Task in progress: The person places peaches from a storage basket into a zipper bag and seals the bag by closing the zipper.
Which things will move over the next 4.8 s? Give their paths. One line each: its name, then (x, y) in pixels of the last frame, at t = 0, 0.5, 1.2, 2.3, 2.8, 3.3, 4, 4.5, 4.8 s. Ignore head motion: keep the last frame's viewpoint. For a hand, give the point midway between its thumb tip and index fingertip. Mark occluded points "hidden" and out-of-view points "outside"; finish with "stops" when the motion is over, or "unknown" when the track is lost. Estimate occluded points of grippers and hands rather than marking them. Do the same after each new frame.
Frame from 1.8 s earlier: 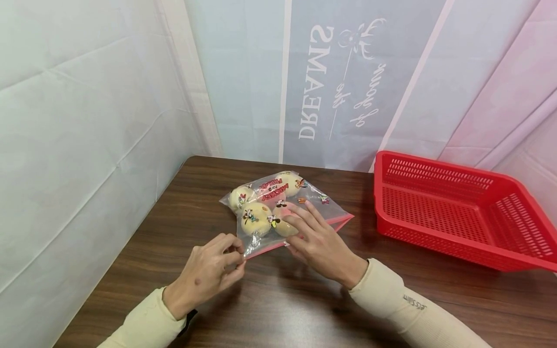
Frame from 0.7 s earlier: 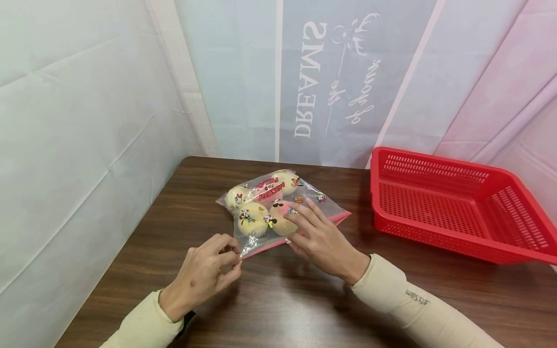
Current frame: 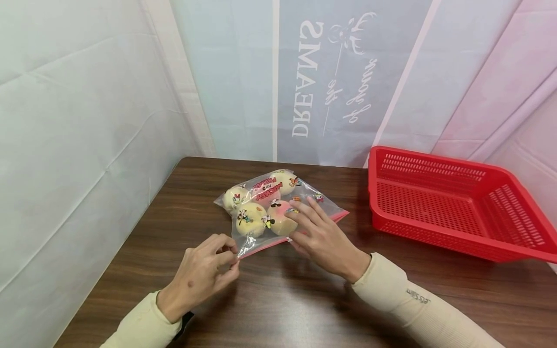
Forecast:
right hand: (295, 241) (295, 241) (298, 240) (303, 238) (305, 239) (306, 238) (310, 237) (313, 235) (315, 234)

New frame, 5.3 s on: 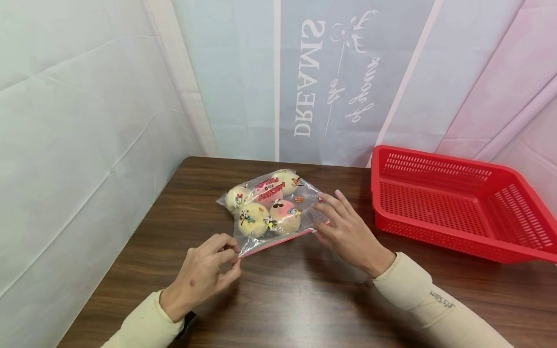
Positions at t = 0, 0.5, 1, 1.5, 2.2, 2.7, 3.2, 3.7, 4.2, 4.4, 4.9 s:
right hand: (320, 234) (322, 233) (324, 232) (326, 232) (329, 229) (333, 228) (335, 226) (338, 223) (339, 223) stops

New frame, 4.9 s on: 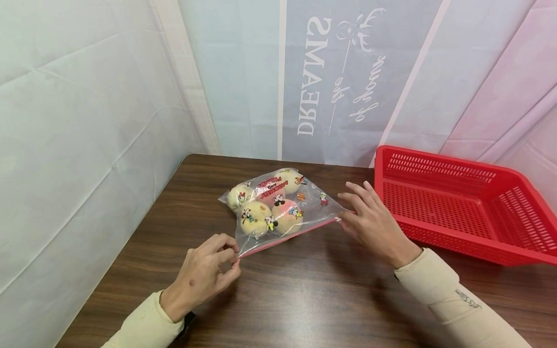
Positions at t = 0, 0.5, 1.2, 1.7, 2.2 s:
right hand: (345, 221) (348, 219) (351, 218) (354, 217) (356, 217)

